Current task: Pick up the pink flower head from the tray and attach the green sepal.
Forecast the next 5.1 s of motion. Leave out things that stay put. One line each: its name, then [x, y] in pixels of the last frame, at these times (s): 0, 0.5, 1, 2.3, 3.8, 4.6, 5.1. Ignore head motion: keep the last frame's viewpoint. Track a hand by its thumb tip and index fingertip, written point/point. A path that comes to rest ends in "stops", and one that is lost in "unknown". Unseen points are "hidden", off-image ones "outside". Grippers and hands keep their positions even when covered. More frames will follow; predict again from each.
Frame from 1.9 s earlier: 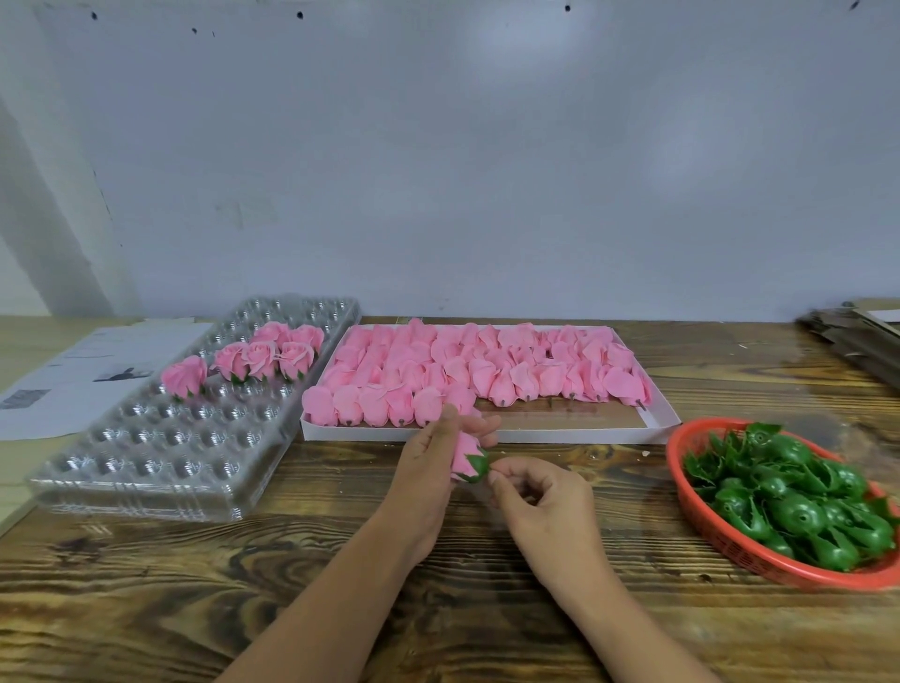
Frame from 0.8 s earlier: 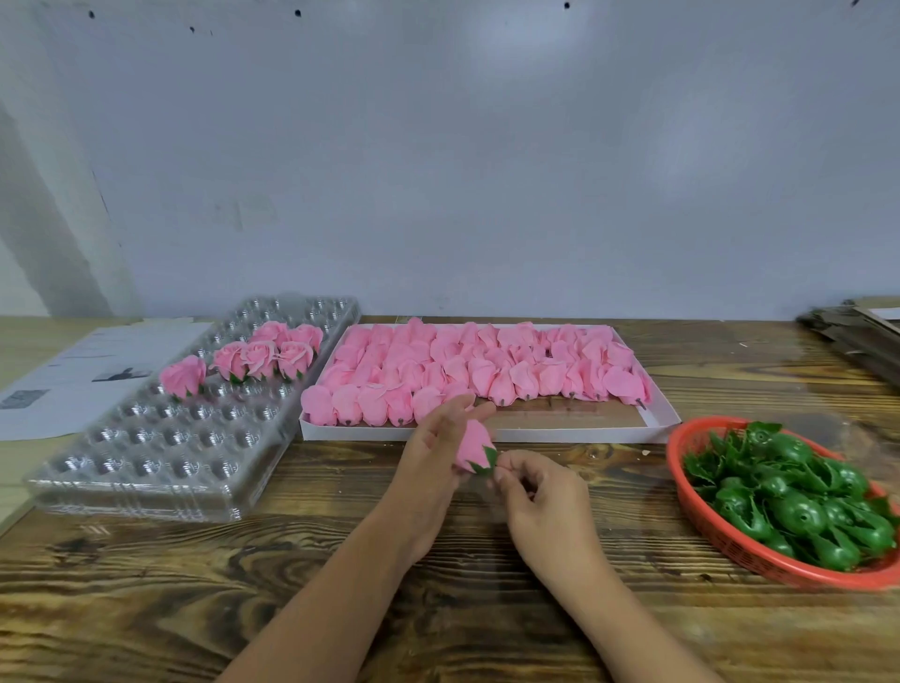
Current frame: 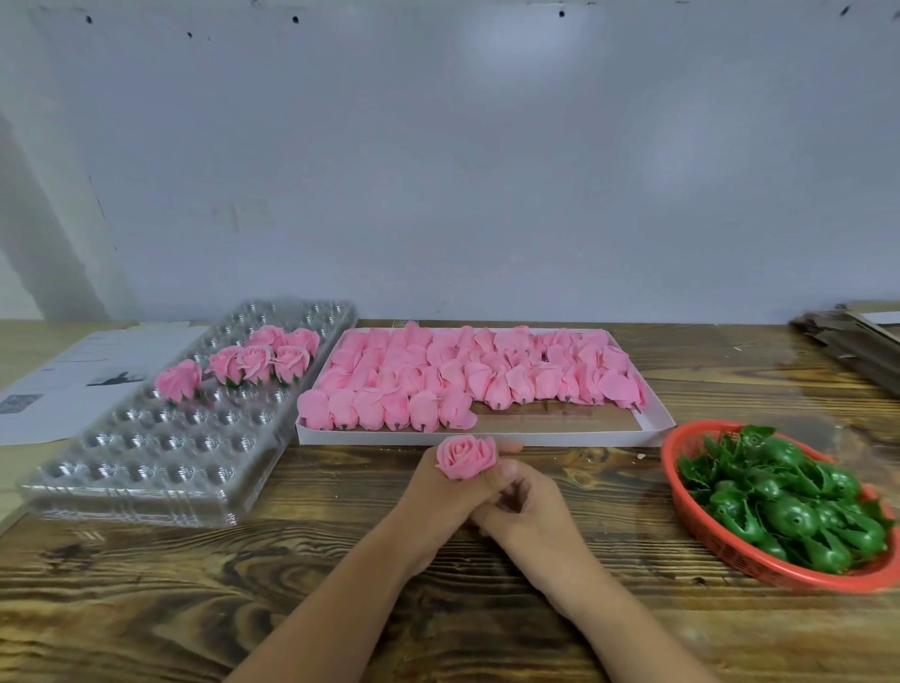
pink rose with green sepal: [465, 456] [485, 434] [503, 439] [498, 469] [504, 479] [506, 481] [516, 470]
left hand: [518, 466]/[524, 445] [514, 448]/[524, 432] [516, 464]/[526, 443] [499, 436]/[504, 414] [528, 462]/[530, 448] [522, 460]/[528, 446] [544, 505]/[525, 429]
right hand: [471, 500]/[460, 478] [483, 471]/[473, 457] [485, 483]/[486, 445] [480, 499]/[468, 464] [476, 488]/[472, 470] [477, 489]/[466, 474] [481, 481]/[477, 467]

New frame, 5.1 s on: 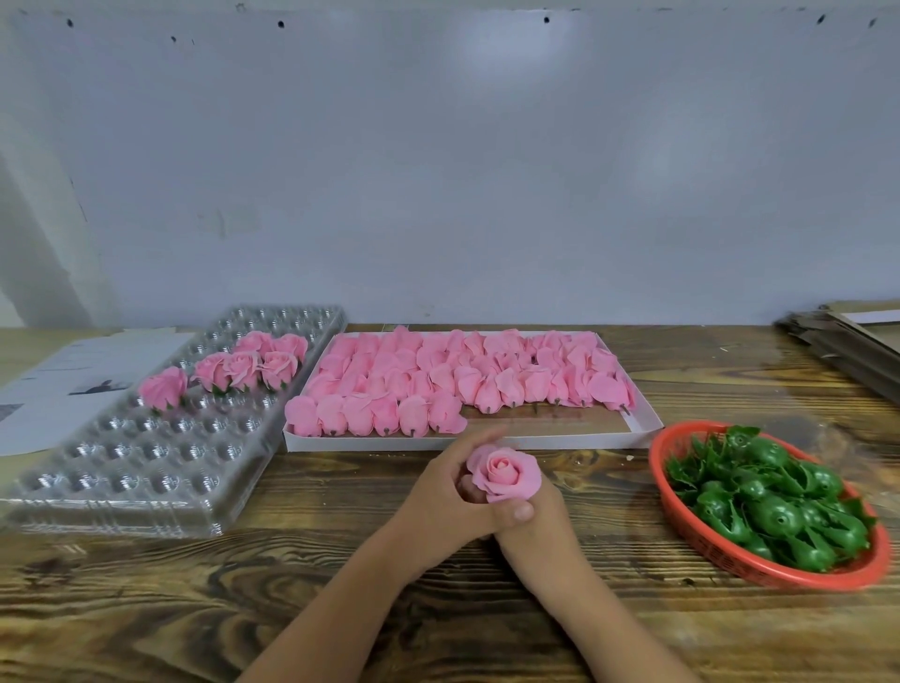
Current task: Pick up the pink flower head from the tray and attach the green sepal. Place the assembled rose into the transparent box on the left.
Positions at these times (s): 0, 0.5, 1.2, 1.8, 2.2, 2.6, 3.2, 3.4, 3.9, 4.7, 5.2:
pink rose with green sepal: [505, 475] [508, 470] [502, 461] [338, 376] [150, 374] [182, 387] [185, 386] [188, 385] [191, 386] stops
left hand: [533, 509]/[514, 432] [532, 511]/[493, 413] [512, 496]/[485, 422] [364, 401]/[330, 344] [172, 383]/[121, 349] [202, 399]/[154, 371] [208, 400]/[162, 377] stops
right hand: [470, 485]/[466, 471] [474, 482]/[470, 470] [486, 497]/[489, 438] [472, 493]/[512, 415] [474, 493]/[508, 416] [479, 495]/[510, 420] [478, 497]/[505, 420] stops

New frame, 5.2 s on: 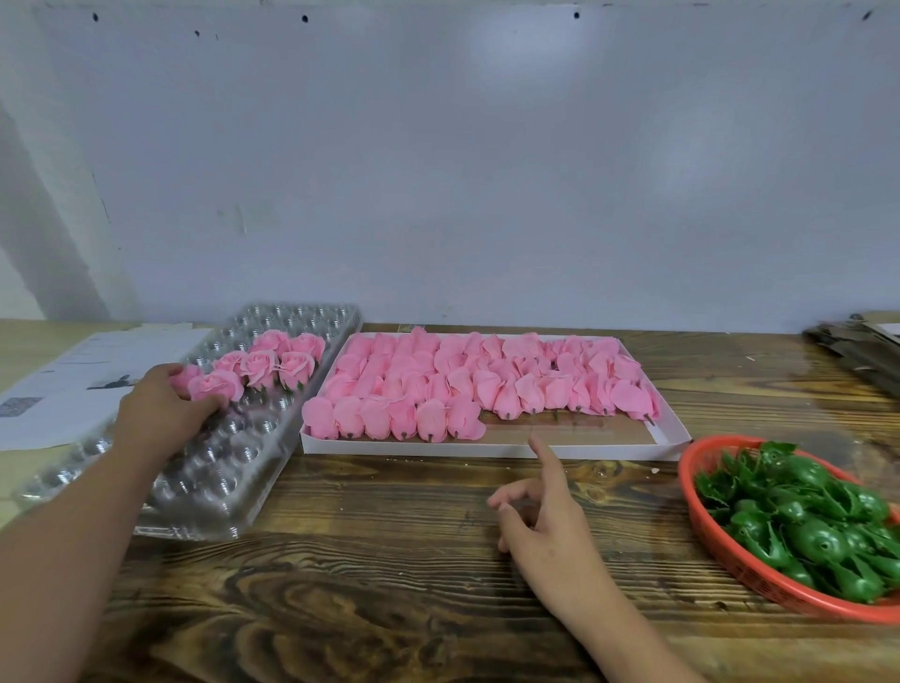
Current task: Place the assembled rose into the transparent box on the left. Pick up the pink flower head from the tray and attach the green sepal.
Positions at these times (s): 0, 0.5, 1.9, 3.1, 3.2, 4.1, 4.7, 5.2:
left hand: [225, 400]/[180, 370] [230, 399]/[179, 368] [420, 479]/[409, 490] [416, 475]/[409, 484] stops
right hand: [499, 508]/[526, 428] [498, 508]/[524, 429] [649, 467]/[650, 471] [498, 405]/[519, 419] [488, 404]/[509, 416] [485, 392]/[496, 399] [454, 405]/[481, 401] [451, 413]/[488, 390]

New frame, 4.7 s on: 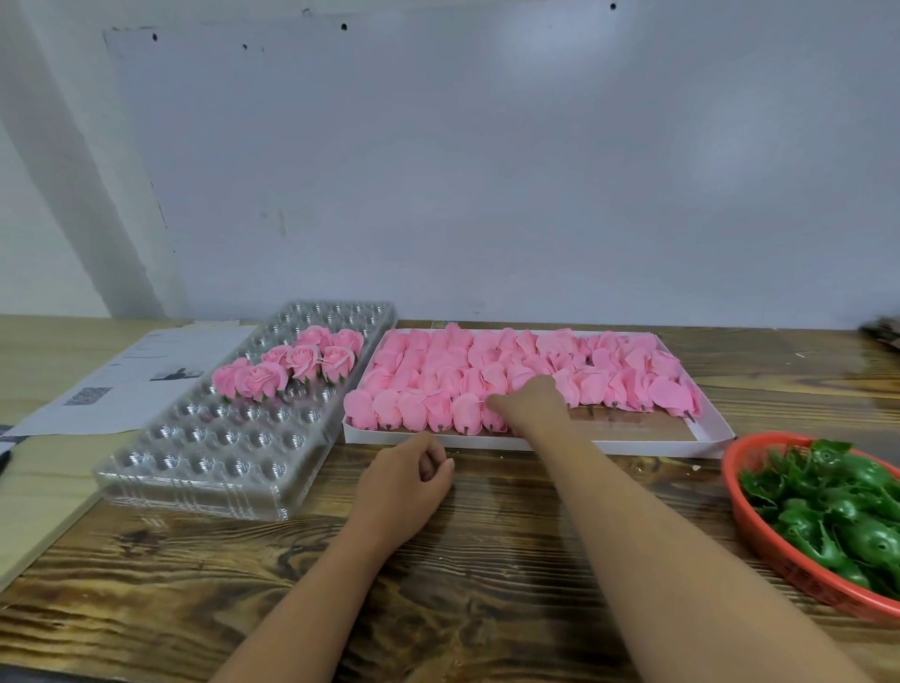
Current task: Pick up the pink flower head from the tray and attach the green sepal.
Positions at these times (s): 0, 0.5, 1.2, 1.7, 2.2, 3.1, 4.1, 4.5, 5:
pink flower head: [495, 414] [494, 410] [496, 408] [502, 404] [518, 413] [487, 442] [483, 439] [497, 450] [476, 444]
left hand: [452, 461]/[445, 469] [450, 461]/[444, 469] [451, 460]/[443, 468] [449, 459]/[441, 468] [460, 439]/[463, 447] [523, 421]/[535, 422] [523, 418]/[538, 407] [548, 444]/[558, 434] [520, 427]/[529, 428]
right hand: [488, 399]/[515, 395] [486, 407]/[521, 385] [499, 409]/[515, 396] [501, 400]/[514, 393] [518, 416]/[536, 407] [489, 478]/[512, 441] [505, 465]/[486, 450] [514, 465]/[486, 448] [503, 487]/[494, 454]

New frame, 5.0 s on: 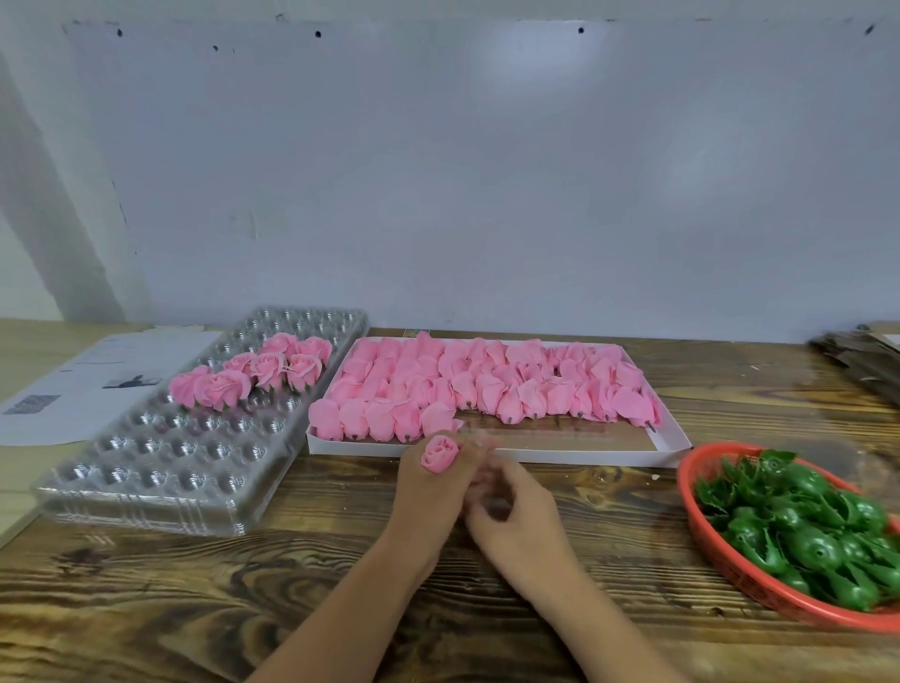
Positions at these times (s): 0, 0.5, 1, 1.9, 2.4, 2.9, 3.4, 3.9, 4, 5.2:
pink flower head: [440, 455] [453, 457] [462, 465] [466, 472] [454, 465] [463, 482] [455, 471] [439, 469] stops
left hand: [484, 438]/[493, 439] [509, 449]/[496, 442] [508, 473]/[509, 479] [520, 479]/[529, 467] [507, 455]/[523, 458] [511, 456]/[527, 467] [491, 432]/[512, 454] [458, 421]/[486, 439] [450, 420]/[466, 428] [452, 424]/[468, 428]
right hand: [467, 498]/[458, 466] [456, 493]/[457, 452] [456, 504]/[443, 466] [462, 521]/[454, 511] [461, 503]/[451, 499] [470, 494]/[462, 514] [463, 481]/[451, 492] [473, 485]/[463, 493] [507, 501]/[507, 497] [786, 527]/[802, 516]

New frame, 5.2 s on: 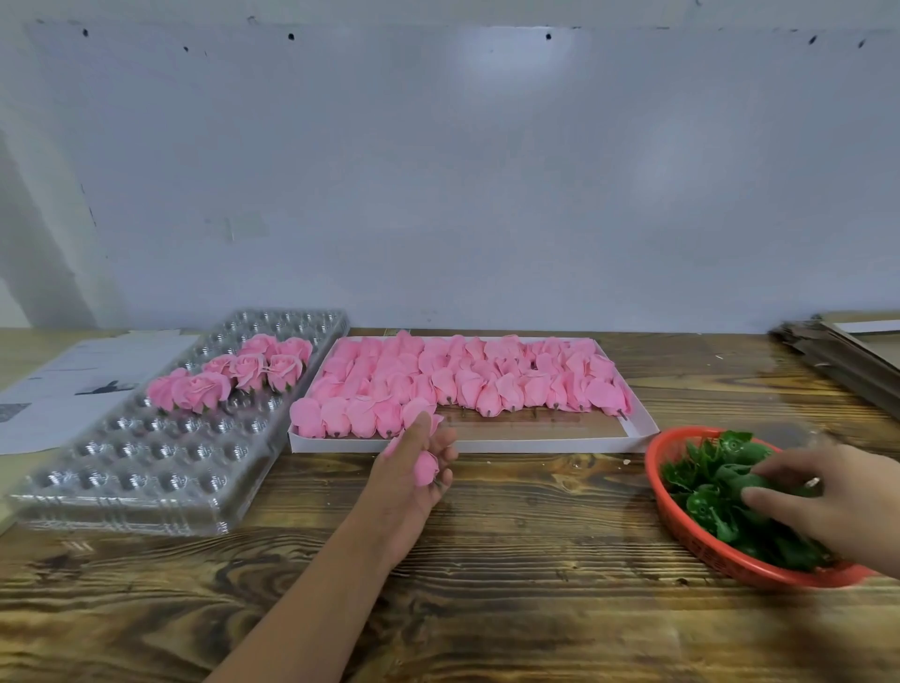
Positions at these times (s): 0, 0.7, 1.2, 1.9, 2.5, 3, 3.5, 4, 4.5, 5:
pink flower head: [420, 462] [421, 462] [421, 463] [422, 462] [410, 456] [404, 453] [416, 457] stops
green plastic sepal: hidden hidden hidden hidden [627, 411] [449, 464] [440, 471] [440, 473] [438, 475] [430, 470]
left hand: [431, 416]/[447, 421] [437, 419]/[449, 422] [433, 417]/[448, 421] [433, 418]/[445, 420] [402, 409]/[411, 431] [386, 403]/[408, 416] [400, 407]/[442, 414] [412, 409]/[457, 419] [407, 408]/[439, 426] [399, 409]/[417, 442]
right hand: [741, 500]/[755, 489] [736, 516]/[727, 480] [777, 513]/[745, 477] [754, 501]/[756, 475] [619, 430]/[619, 383] [456, 473]/[452, 450] [445, 475]/[443, 457] [445, 475]/[443, 455] [442, 487]/[435, 458] [436, 492]/[430, 451]

